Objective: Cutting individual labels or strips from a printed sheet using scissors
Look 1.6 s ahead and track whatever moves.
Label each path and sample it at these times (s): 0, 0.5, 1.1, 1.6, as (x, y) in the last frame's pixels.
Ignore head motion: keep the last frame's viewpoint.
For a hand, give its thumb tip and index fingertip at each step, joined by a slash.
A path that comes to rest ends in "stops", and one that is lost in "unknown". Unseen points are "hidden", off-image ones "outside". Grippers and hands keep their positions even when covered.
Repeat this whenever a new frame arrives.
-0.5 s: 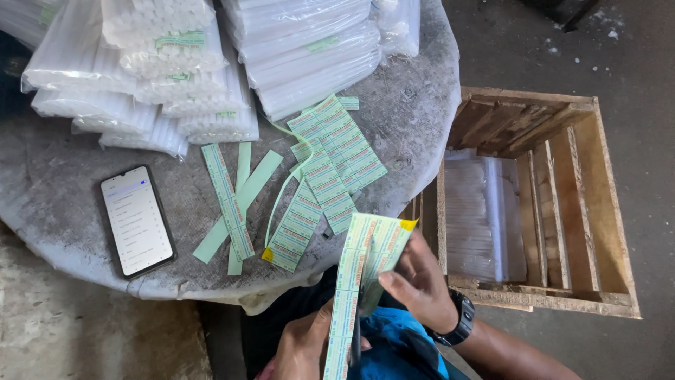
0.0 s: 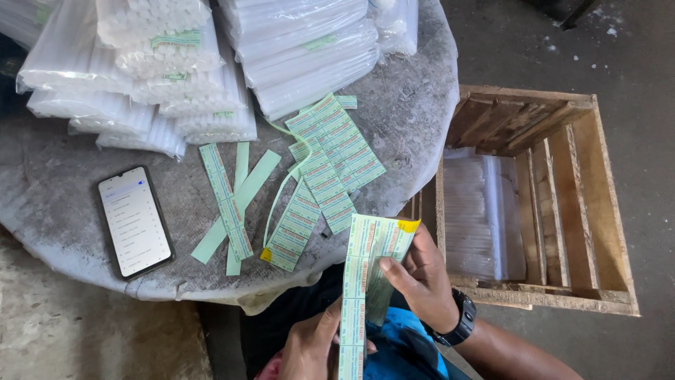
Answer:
green label sheet with yellow corner: (369, 268) (366, 270) (361, 276) (340, 259)
left hand: (370, 350)/(356, 285) (365, 337)/(359, 296) (373, 351)/(353, 280) (324, 290)/(338, 272)
right hand: (385, 260)/(383, 227) (384, 263)/(382, 229) (377, 266)/(375, 235) (365, 270)/(357, 260)

